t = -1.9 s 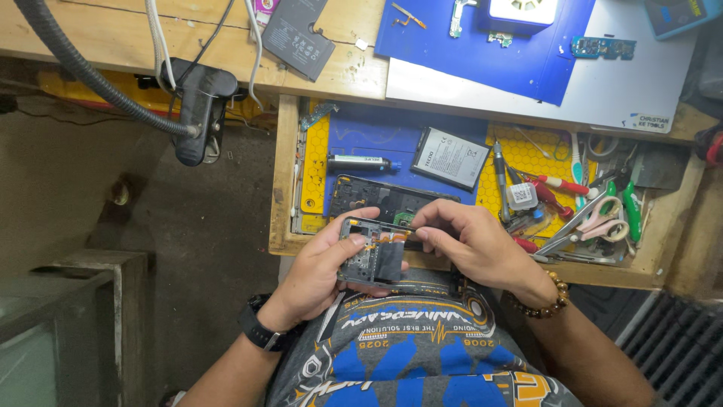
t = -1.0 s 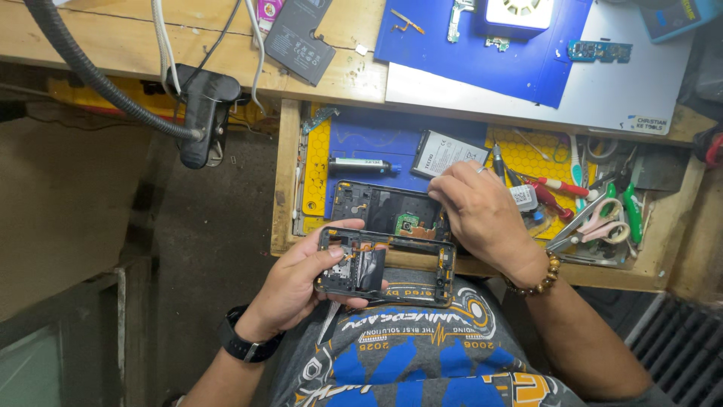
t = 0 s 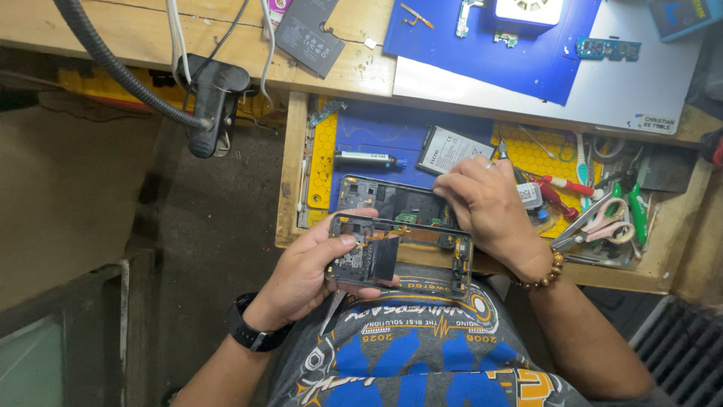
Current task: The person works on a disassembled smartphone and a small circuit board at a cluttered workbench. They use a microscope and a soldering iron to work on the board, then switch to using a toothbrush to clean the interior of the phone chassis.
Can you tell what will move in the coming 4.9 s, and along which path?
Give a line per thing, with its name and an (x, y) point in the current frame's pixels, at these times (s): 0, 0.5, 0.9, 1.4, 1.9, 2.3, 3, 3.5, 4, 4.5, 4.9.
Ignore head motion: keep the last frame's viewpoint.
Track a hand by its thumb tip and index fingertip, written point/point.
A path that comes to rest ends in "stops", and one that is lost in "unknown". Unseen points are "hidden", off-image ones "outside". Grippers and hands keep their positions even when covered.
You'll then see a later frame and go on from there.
black smartphone chassis frame: (400, 258) (406, 254) (406, 243) (406, 248) (404, 251) (409, 253) (413, 257) stops
left hand: (348, 235)/(375, 211) (363, 229)/(389, 215) (382, 244)/(393, 233) (382, 252)/(396, 241) (381, 231)/(396, 214) (364, 216)/(395, 209) (384, 230)/(385, 207) (399, 228)/(399, 221) (400, 222)/(399, 221) stops
right hand: (439, 192)/(441, 192) (434, 226)/(428, 214) (430, 247)/(428, 238) (423, 259)/(426, 249) (426, 232)/(423, 222) (421, 226)/(413, 226) (423, 226)/(415, 230) (420, 227)/(412, 231) (420, 223)/(408, 226) (418, 238)/(423, 224) (418, 238)/(420, 227)

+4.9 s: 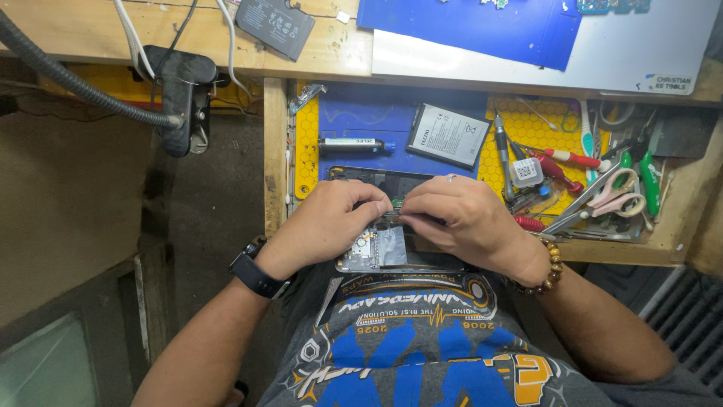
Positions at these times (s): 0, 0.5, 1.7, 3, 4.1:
black smartphone chassis frame: (404, 241) (401, 243) (412, 201) (416, 208) (416, 207)
white and teal toothbrush: (587, 142) (587, 142) (575, 155) (484, 164) (498, 162)
left hand: (384, 207)/(387, 204) (382, 207)/(386, 205) (379, 169)/(387, 166) (384, 178)/(397, 176) (384, 175)/(397, 173)
right hand: (406, 222)/(407, 211) (403, 225)/(405, 213) (569, 145)/(574, 140) (473, 186)/(444, 167) (476, 184)/(448, 164)

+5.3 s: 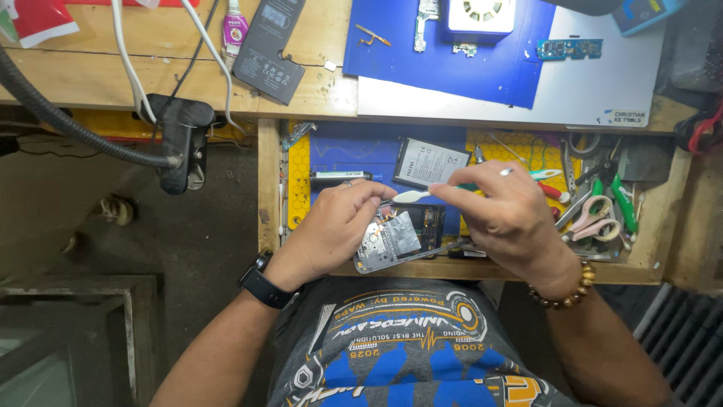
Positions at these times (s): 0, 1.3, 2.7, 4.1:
black smartphone chassis frame: (411, 228) (411, 230) (393, 220) (382, 206)
white and teal toothbrush: (477, 185) (465, 190) (560, 166) (565, 183)
left hand: (376, 198)/(392, 195) (378, 196)/(390, 187) (357, 197)/(366, 190) (345, 182)/(352, 176)
right hand: (456, 207)/(431, 189) (457, 205)/(431, 189) (556, 167)/(562, 159) (579, 218)/(576, 201)

